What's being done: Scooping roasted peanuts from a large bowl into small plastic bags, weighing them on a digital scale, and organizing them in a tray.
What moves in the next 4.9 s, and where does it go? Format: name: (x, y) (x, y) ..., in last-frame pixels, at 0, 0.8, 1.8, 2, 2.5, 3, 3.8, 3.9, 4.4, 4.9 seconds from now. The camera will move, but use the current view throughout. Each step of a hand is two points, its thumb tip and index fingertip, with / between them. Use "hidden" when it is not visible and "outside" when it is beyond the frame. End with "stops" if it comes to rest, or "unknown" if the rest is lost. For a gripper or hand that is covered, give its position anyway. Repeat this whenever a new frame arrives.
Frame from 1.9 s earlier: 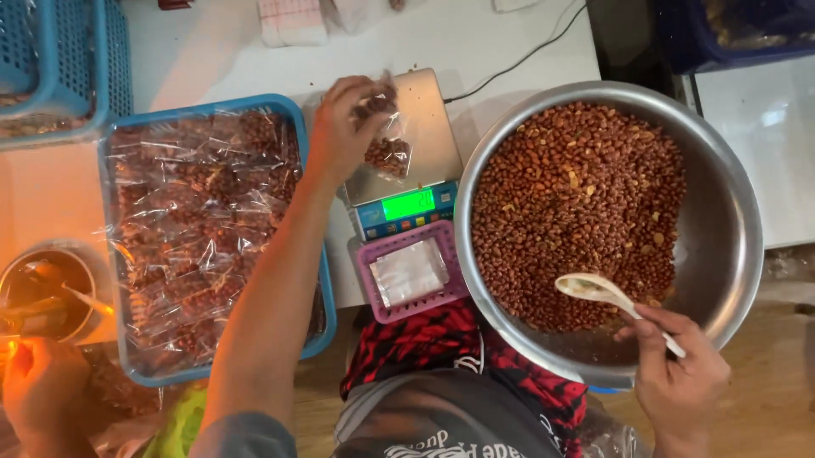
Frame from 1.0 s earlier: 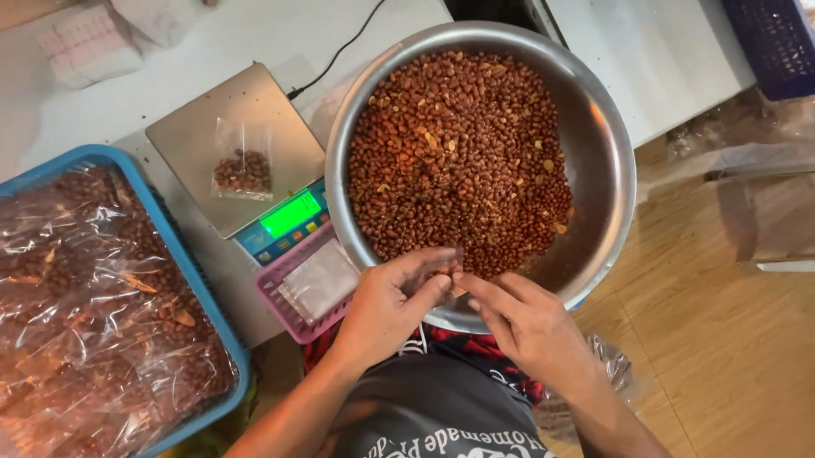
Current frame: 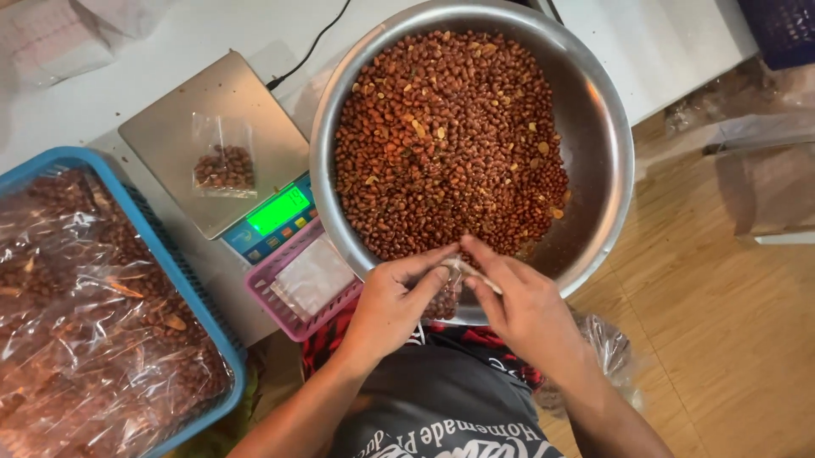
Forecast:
white soup spoon: (470, 271) (481, 257) (463, 214) (457, 218) (454, 245) (458, 224) (473, 240) (486, 242) (493, 238) (536, 213)
small clear peanut bag: (441, 293) (211, 176) stops
small clear peanut bag: (224, 164) (126, 103) hidden hidden hidden hidden hidden hidden hidden hidden
small clear peanut bag: hidden hidden hidden hidden hidden hidden (361, 269) (393, 265) (442, 250) (416, 240)
left hand: (443, 269)/(455, 244) (134, 119)/(115, 116) (146, 250)/(125, 259) (324, 273)/(320, 279) (330, 269)/(322, 273) (322, 276)/(321, 281) (355, 289)/(354, 281) (371, 271)/(378, 263) (430, 250)/(424, 229) (404, 232)/(417, 224)
right hand: (471, 284)/(466, 240) (509, 254)/(506, 231) (495, 224)/(488, 213) (482, 224)/(478, 214) (456, 231)/(462, 233) (465, 211)/(473, 220) (500, 229)/(493, 237) (518, 232)/(506, 237) (519, 241)/(510, 237) (576, 241)/(570, 231)

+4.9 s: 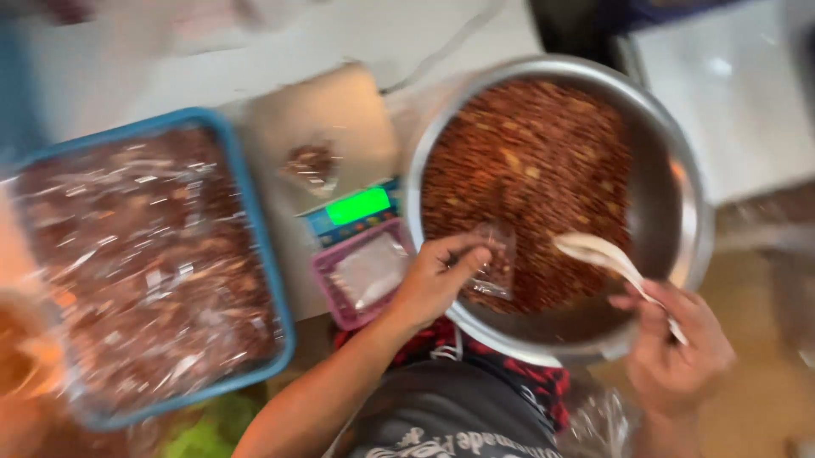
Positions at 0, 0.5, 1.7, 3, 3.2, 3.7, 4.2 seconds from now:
white soup spoon: (615, 262) (557, 277) (537, 271) (578, 276) (551, 266) (498, 264) (570, 244)
small clear peanut bag: (312, 164) (287, 119) hidden hidden hidden hidden hidden
small clear peanut bag: (490, 261) (315, 152) (325, 149) stops
small clear peanut bag: hidden hidden hidden (506, 271) (515, 265) (410, 245) (496, 277)
left hand: (484, 250)/(494, 246) (313, 118)/(305, 105) (389, 274)/(372, 269) (503, 269)/(498, 256) (518, 289)/(517, 251) (432, 265)/(419, 219) (502, 301)/(506, 259)
right hand: (651, 297)/(646, 286) (591, 291)/(584, 282) (551, 278)/(553, 274) (614, 277)/(601, 277) (575, 295)/(558, 295) (514, 261)/(516, 266) (609, 285)/(602, 279)

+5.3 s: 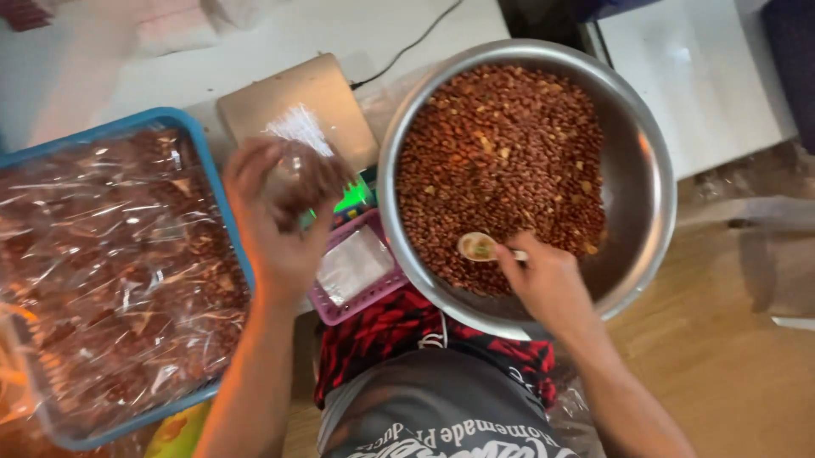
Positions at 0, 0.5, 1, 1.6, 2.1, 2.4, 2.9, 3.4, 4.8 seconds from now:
white soup spoon: (492, 251) (485, 251) (505, 223) (537, 230) (530, 231) (531, 239) (492, 256) (507, 251) (587, 237)
small clear peanut bag: (306, 186) (383, 242) (455, 256) (15, 237) hidden hidden hidden hidden hidden
small clear peanut bag: hidden hidden hidden hidden hidden hidden (354, 254) (401, 250) (310, 153)
left hand: (339, 187)/(276, 146) (400, 267)/(346, 181) (471, 284)/(461, 210) (68, 263)/(50, 232) (6, 315)/(1, 285) (140, 276)/(146, 266) (371, 277)/(353, 291) (389, 261)/(396, 261) (346, 150)/(342, 171)
right hand: (498, 250)/(507, 252) (495, 247)/(501, 257) (533, 253)/(529, 255) (571, 248)/(566, 243) (564, 244)/(561, 240) (561, 246)/(558, 244) (496, 242)/(501, 247) (539, 245)/(527, 245) (628, 256)/(621, 252)

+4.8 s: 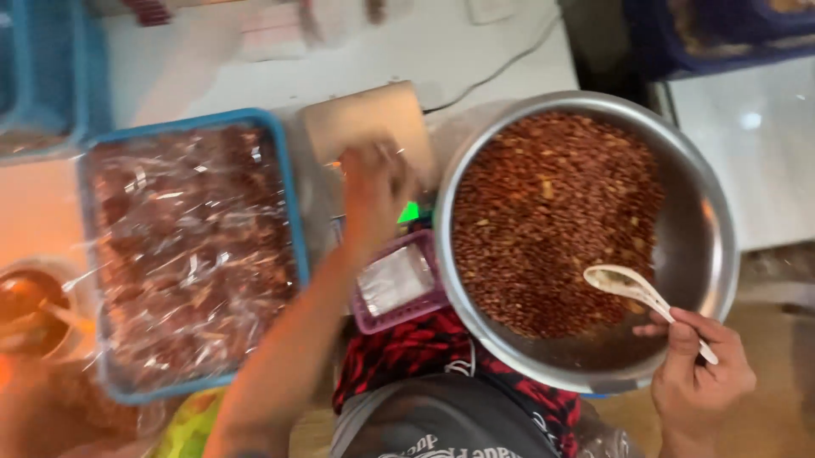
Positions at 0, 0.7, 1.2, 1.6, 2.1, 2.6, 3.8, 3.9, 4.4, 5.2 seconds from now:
white soup spoon: (643, 293) (526, 284) (538, 293) (533, 288) (585, 273) (601, 281) (566, 300) (569, 299) (580, 276) (603, 308)
small clear peanut bag: hidden (350, 194) (452, 267) (444, 270) (517, 289) (532, 231) (487, 260) (487, 263) (518, 289) (355, 159)
small clear peanut bag: (388, 168) (367, 153) (367, 153) (367, 153) (367, 153) (367, 153) (367, 153) (367, 153) (367, 153) (338, 120)
left hand: (420, 170)/(412, 189) (355, 221)/(304, 163) (459, 296)/(445, 213) (459, 295)/(448, 222) (526, 311)/(535, 255) (541, 252)/(543, 216) (502, 287)/(490, 214) (500, 291)/(495, 218) (527, 316)/(537, 243) (346, 121)/(342, 106)
right hand: (686, 320)/(678, 315) (535, 283)/(544, 292) (547, 289)/(553, 302) (549, 283)/(550, 298) (595, 305)/(598, 301) (621, 286)/(624, 291) (579, 297)/(583, 308) (590, 295)/(590, 307) (592, 312)/(594, 308) (638, 317)/(638, 315)

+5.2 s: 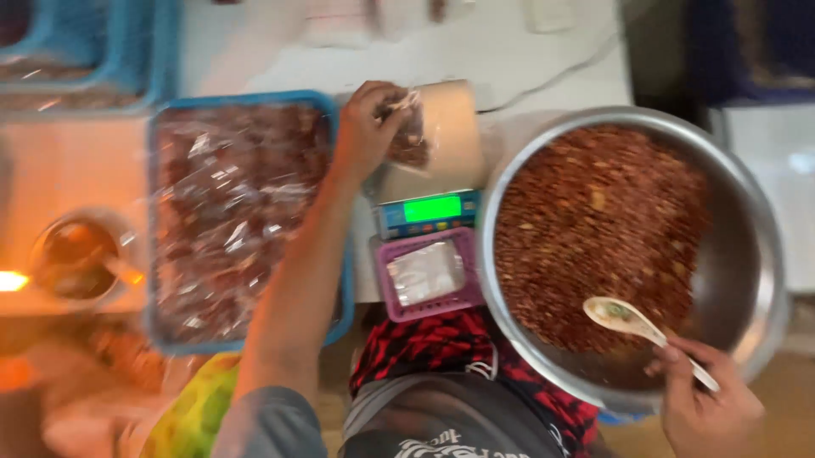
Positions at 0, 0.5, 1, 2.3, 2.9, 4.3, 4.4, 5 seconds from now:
white soup spoon: (642, 327) (614, 298) (624, 308) (642, 321) (657, 310) (573, 295) (567, 292) (634, 300)
small clear peanut bag: (409, 149) (411, 147) (411, 147) (411, 147) (411, 147) (402, 75) (412, 81) (536, 272)
small clear peanut bag: (401, 108) (158, 220) hidden hidden hidden hidden hidden hidden
small clear peanut bag: hidden hidden hidden (542, 283) (581, 292) (407, 150) stops
left hand: (408, 111)/(406, 95) (126, 231)/(141, 207) (395, 260)/(392, 257) (532, 273)/(528, 267) (597, 325)/(604, 291) (418, 117)/(398, 76) (423, 122)/(394, 73) (537, 301)/(535, 222)
right hand: (680, 341)/(679, 338) (642, 306)/(644, 306) (649, 322)/(652, 313) (685, 330)/(666, 326) (672, 360)/(658, 339) (579, 303)/(585, 306) (573, 297)/(581, 301) (661, 313)/(655, 312)

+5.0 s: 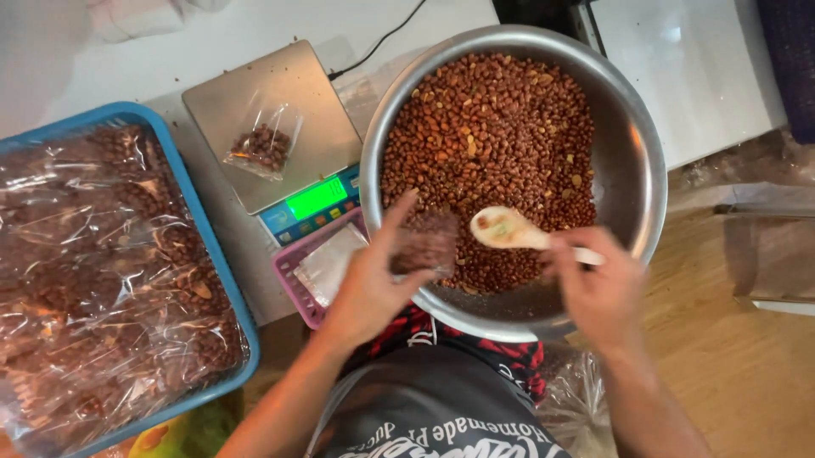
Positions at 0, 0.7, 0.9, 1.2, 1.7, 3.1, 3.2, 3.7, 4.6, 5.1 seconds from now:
white soup spoon: (528, 237) (532, 218) (509, 226) (517, 230) (499, 265) (513, 241) (517, 243) (530, 247) (465, 246) (521, 214)
small clear peanut bag: (425, 244) (72, 330) outside hidden hidden hidden hidden hidden hidden hidden
small clear peanut bag: (262, 145) (262, 145) (262, 145) (262, 145) (262, 145) (262, 145) (262, 145) (279, 171) (321, 238) (453, 254)
small clear peanut bag: hidden hidden hidden hidden hidden (483, 244) (476, 254) (267, 133) (258, 154) (258, 154)
left hand: (435, 273)/(408, 192) (183, 305)/(226, 284) outside (49, 304)/(18, 293) (348, 269)/(336, 273) (491, 271)/(489, 228) (499, 276)/(500, 235) (265, 113)/(276, 126) (347, 263)/(274, 185) (460, 280)/(455, 211)
right hand: (553, 242)/(550, 242) (573, 232)/(568, 231) (545, 231)/(540, 235) (550, 237)/(546, 237) (514, 261)/(517, 258) (539, 273)/(523, 264) (547, 288)/(534, 276) (560, 255)/(551, 249) (478, 246)/(483, 249) (553, 254)/(553, 243)

